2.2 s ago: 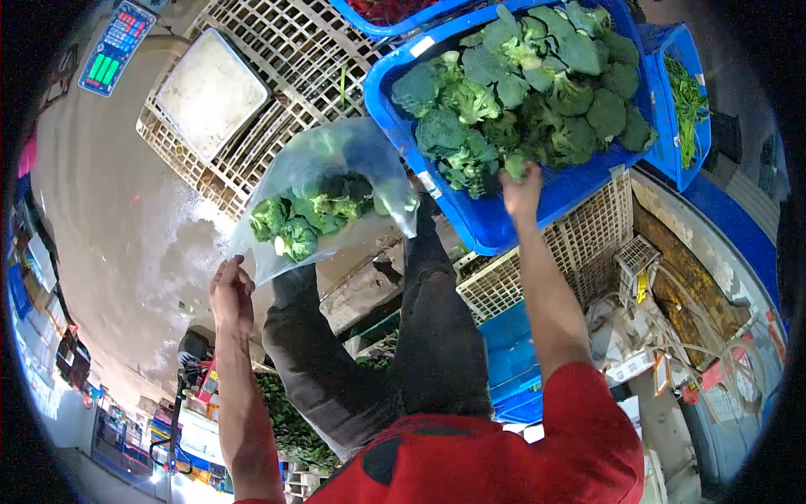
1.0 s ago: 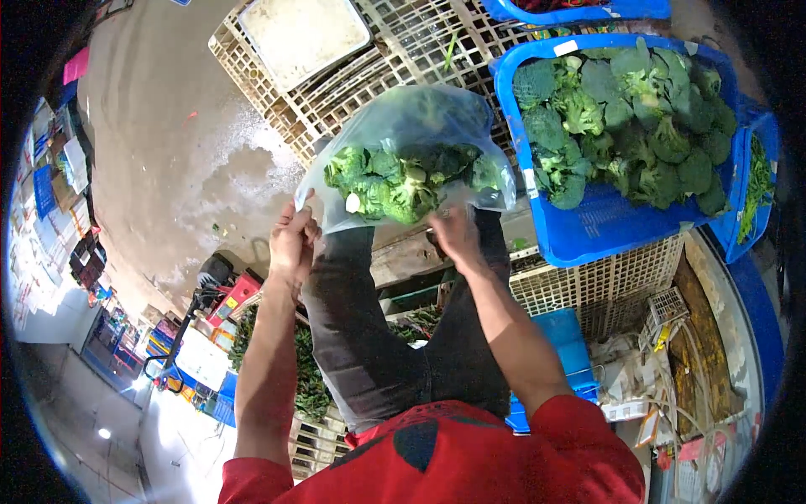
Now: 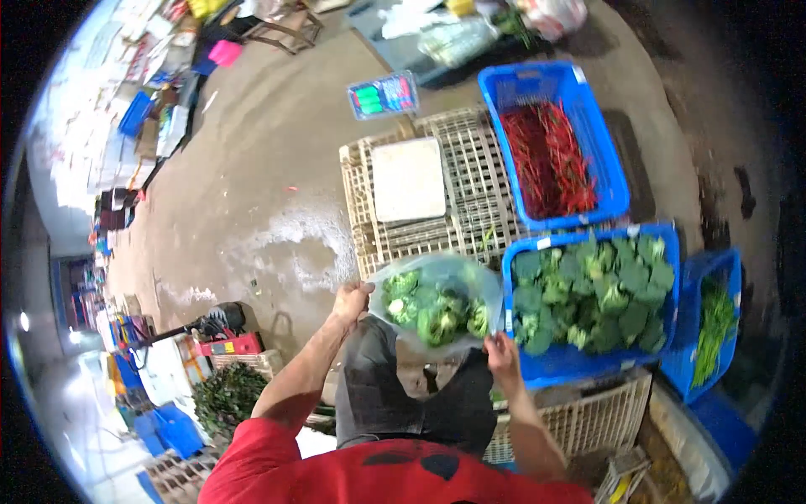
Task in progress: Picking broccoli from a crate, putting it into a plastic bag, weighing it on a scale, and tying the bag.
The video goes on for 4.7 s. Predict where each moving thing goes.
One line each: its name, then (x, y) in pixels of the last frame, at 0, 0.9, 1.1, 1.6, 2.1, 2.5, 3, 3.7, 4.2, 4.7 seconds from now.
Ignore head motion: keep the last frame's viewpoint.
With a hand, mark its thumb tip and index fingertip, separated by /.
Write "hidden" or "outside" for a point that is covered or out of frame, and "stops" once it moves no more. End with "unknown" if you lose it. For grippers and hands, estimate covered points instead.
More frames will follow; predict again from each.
clear plastic bag of broccoli: (435, 302) (381, 186) (381, 180) (389, 178) (374, 163) (378, 173) (384, 175) stops
broccoli head: (438, 324) (364, 198) (372, 197) (379, 195) (360, 165) (362, 189) (368, 193) hidden hidden hidden
broccoli head: hidden hidden hidden hidden hidden hidden hidden hidden (625, 282) (584, 276)
left hand: (360, 289)/(362, 295) (318, 181)/(325, 190) (329, 171)/(333, 179) (341, 182)/(341, 187) (307, 159)/(311, 164) (323, 172)/(325, 177) (341, 179)/(340, 181) (308, 270)/(303, 261) (314, 308)/(313, 299) (330, 303)/(330, 298)
right hand: (485, 337)/(483, 342) (444, 184)/(448, 197) (434, 162)/(437, 168) (424, 179)/(427, 179) (429, 142)/(430, 150) (409, 160)/(412, 161) (418, 173)/(427, 168) (558, 297)/(583, 296) (619, 284)/(636, 264) (586, 279)/(585, 289)

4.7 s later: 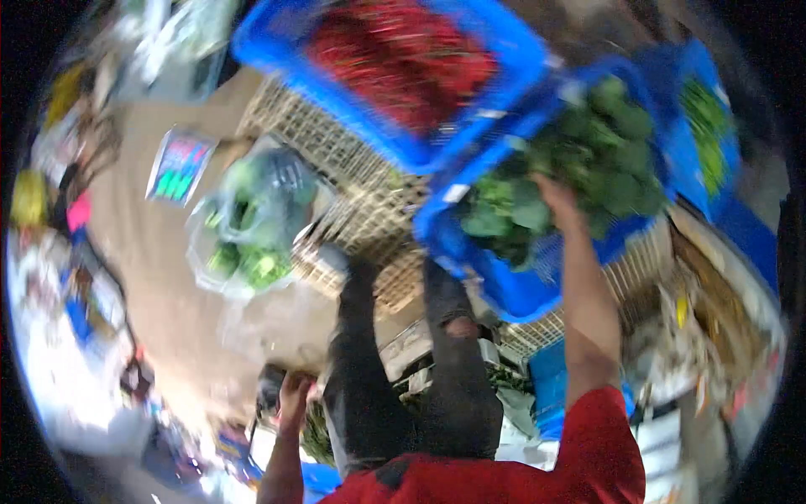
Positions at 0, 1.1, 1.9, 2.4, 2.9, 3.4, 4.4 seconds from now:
clear plastic bag of broccoli: (252, 220) (248, 222) (273, 205) (246, 222) (246, 222) (246, 222) (274, 207)
broccoli head: (544, 164) (270, 276) (214, 242) stops
broccoli head: hidden hidden hidden hidden (578, 184) (705, 194) (252, 262)
left hand: (314, 376)/(311, 367) (204, 290)/(210, 284) (222, 288)/(227, 287) (273, 338)/(259, 332) (299, 365)/(288, 354) (336, 342)/(326, 329) (206, 290)/(209, 277)
right hand: (549, 174)/(554, 175) (246, 264)/(259, 243) (280, 291)/(277, 276) (460, 238)/(460, 235) (554, 185)/(583, 166) (693, 196)/(708, 190) (257, 214)/(245, 187)

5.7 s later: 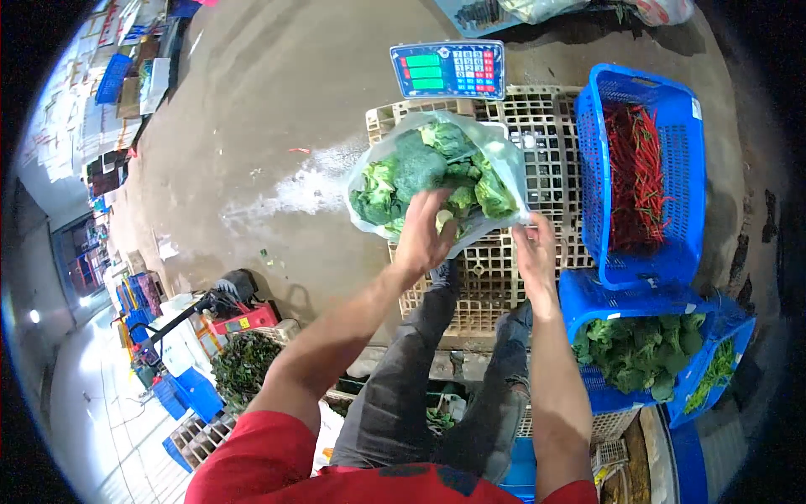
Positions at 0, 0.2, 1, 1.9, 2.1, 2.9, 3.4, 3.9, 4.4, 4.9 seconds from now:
broccoli head: hidden hidden (625, 371) (594, 351) (530, 281) (474, 162) (475, 165) (476, 163) (460, 172) (454, 158)
left hand: (453, 222)/(450, 194) (418, 299)/(415, 275) (417, 348)/(417, 332) (439, 333)/(434, 309) (372, 250)/(337, 235) (362, 193)/(366, 197) (380, 207)/(371, 202) (466, 184)/(461, 132) (464, 176)/(460, 143) (484, 206)/(477, 165)
right hand: (514, 227)/(523, 216) (511, 231)/(523, 216) (609, 371)/(628, 384) (595, 360)/(613, 348) (534, 302)/(558, 268) (469, 194)/(503, 175) (497, 203)/(522, 185) (503, 206)/(513, 193) (469, 207)/(469, 216) (494, 219)/(486, 223)

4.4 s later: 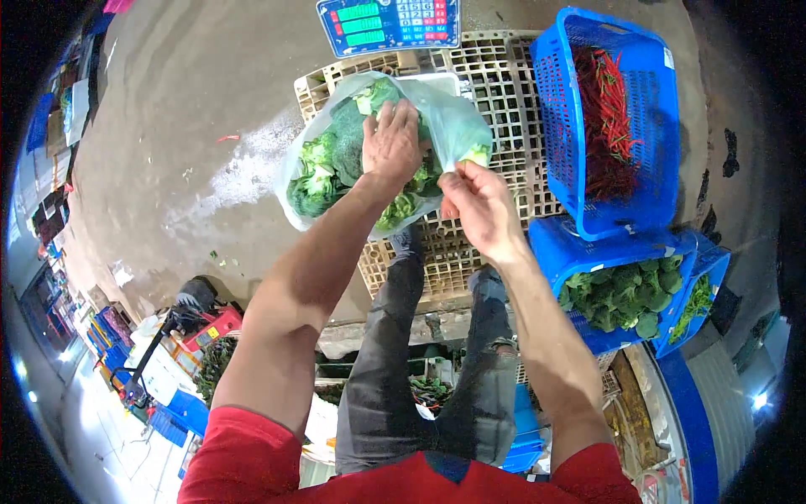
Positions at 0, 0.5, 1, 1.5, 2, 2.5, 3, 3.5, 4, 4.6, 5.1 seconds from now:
clear plastic bag of broccoli: (384, 151) (387, 152) (380, 156) (380, 154) (375, 172) (390, 210) (389, 180) (409, 154) (415, 155) (395, 161) (392, 145)
broccoli head: (351, 141) (351, 141) (351, 141) (351, 141) (362, 161) (374, 202) (352, 172) (367, 153) (367, 153) (367, 153) hidden
broccoli head: (416, 132) (410, 119) (417, 136) (422, 128) (423, 145) (449, 188) (398, 149) (411, 126) (411, 126) hidden hidden
left hand: (423, 138)/(416, 101) (455, 173)/(442, 125) (469, 198)/(484, 174) (434, 199)/(458, 163) (237, 219)/(242, 236) (235, 238)/(241, 253) (294, 218)/(305, 226) (302, 191)/(316, 191) (348, 208)/(353, 191) (345, 207)/(359, 202) (382, 163)/(397, 156)
right hand: (442, 180)/(443, 190) (474, 190)/(465, 196) (489, 190)/(479, 197) (490, 182)/(483, 189) (524, 200)/(526, 211) (560, 238)/(557, 260) (503, 188)/(507, 201) (351, 207)/(351, 161) (342, 206)/(334, 184) (449, 180)/(438, 187) (401, 148)/(378, 122)

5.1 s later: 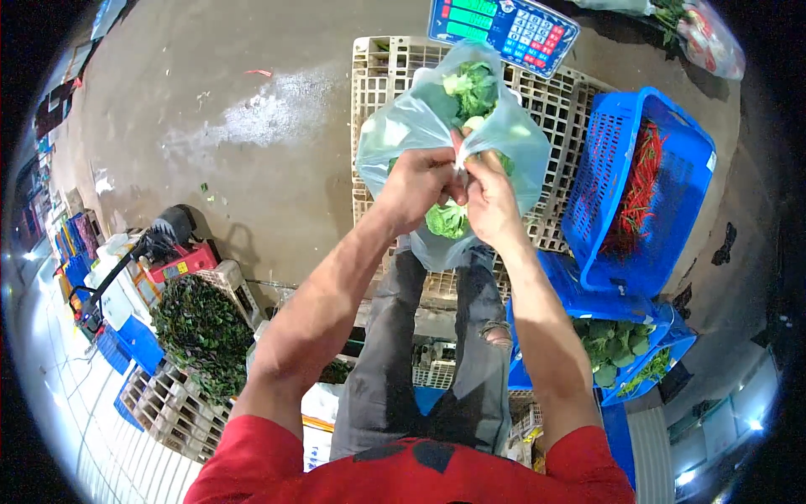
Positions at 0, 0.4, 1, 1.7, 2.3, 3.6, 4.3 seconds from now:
left hand: (452, 172)/(467, 171) (470, 155)/(456, 147) (438, 135)/(435, 149) (439, 127)/(420, 137) (431, 172)/(447, 165) (438, 138)/(420, 132) (420, 180)/(416, 174)
right hand: (476, 166)/(462, 130) (462, 143)/(449, 117) (464, 176)/(469, 177) (500, 213)/(505, 203) (477, 173)/(471, 145) (469, 188)/(468, 186) (504, 256)/(504, 237)

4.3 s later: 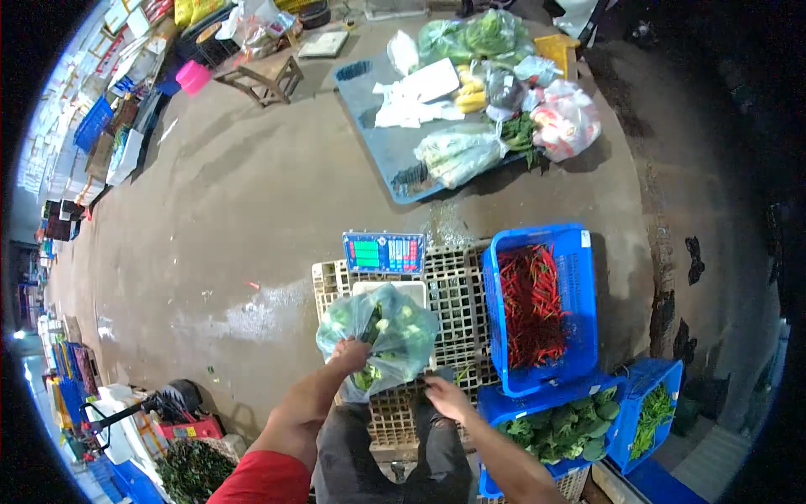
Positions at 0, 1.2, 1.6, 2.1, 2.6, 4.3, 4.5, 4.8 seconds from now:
clear plastic bag of broccoli: (378, 338) (187, 199) (212, 116) (318, 44) (363, 48) stops
left hand: (362, 357)/(360, 354) (168, 191)/(172, 194) (186, 96)/(184, 102) (310, 36)/(311, 37) (361, 44)/(360, 45) (468, 99)/(471, 102) (508, 83)/(503, 87) (547, 15)/(539, 17)
right hand: (425, 390)/(425, 379) (441, 374)/(434, 377) (404, 291)/(402, 292) (394, 302)/(392, 300) (270, 253)/(269, 260) (681, 43)/(672, 48) (672, 136)/(668, 140) (652, 159)/(647, 165)

